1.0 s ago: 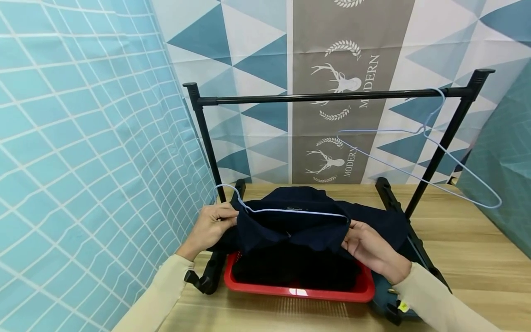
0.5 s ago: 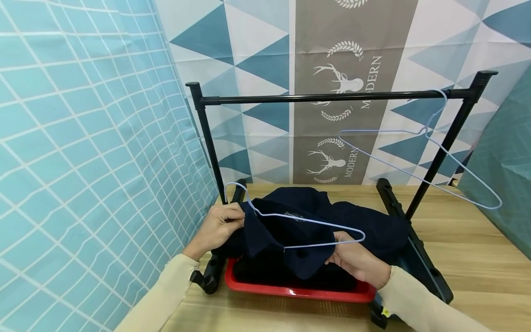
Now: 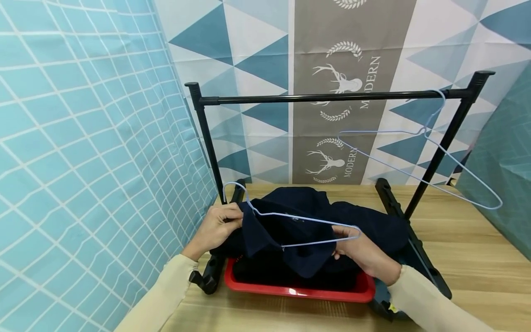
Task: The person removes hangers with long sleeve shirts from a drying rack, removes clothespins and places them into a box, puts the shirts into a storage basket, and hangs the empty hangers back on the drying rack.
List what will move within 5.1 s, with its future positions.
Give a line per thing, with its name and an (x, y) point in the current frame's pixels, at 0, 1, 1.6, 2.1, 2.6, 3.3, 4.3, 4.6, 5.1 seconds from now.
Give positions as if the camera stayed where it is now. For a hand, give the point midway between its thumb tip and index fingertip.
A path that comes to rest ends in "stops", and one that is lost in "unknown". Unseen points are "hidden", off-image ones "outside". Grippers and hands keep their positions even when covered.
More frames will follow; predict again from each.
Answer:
light blue wire hanger: (267, 219) (271, 222) (278, 219) (294, 214) (307, 211) (320, 209) (334, 205) (341, 199) (347, 190)
left hand: (241, 224) (247, 224) (247, 228) (241, 230) (239, 231) (236, 232) (238, 246) (237, 249) (225, 248)
right hand: (324, 244) (330, 235) (344, 230) (362, 228) (376, 227) (387, 226) (403, 222) (409, 218) (411, 217)

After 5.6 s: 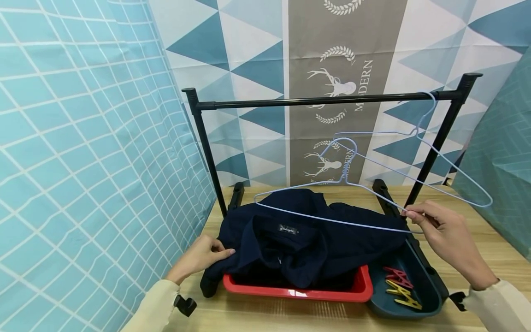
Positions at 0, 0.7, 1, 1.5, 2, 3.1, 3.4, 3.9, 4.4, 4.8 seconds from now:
light blue wire hanger: (344, 189) (344, 188) (347, 182) (359, 159) (379, 139) (388, 139) stops
right hand: (406, 216) (407, 214) (410, 212) (422, 196) (440, 177) (445, 181) (447, 185) (379, 242) (361, 243) (355, 226)

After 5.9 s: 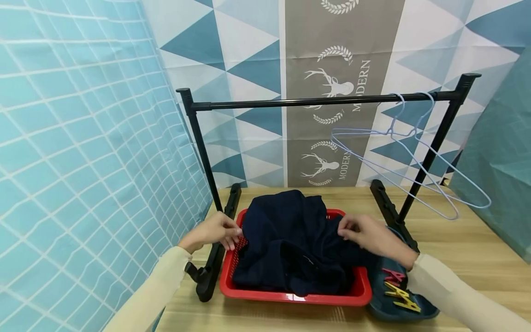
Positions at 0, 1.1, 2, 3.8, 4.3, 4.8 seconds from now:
left hand: (237, 238) (250, 210) (251, 217) unknown
right hand: (337, 236) (338, 206) (320, 213) (335, 279) (325, 219) (328, 232)

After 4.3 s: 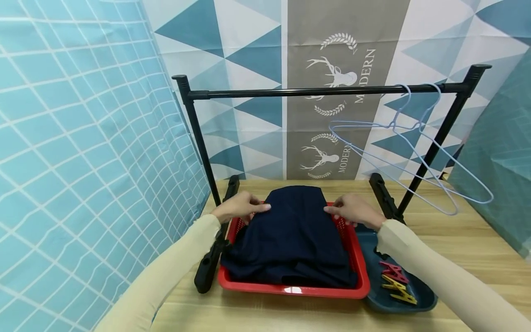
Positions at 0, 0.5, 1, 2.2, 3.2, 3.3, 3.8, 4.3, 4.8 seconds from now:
navy long sleeve shirt: (291, 239) (291, 238) (289, 246) (291, 248) (277, 249) (278, 249) (278, 250) (277, 251) (285, 258)
left hand: (262, 208) (254, 228) (250, 279) (269, 217) (267, 216) (269, 215) (275, 219) (269, 214) (266, 253)
right hand: (325, 214) (328, 227) (332, 276) (307, 220) (314, 282) (314, 282) (315, 282) (314, 279) (313, 274)

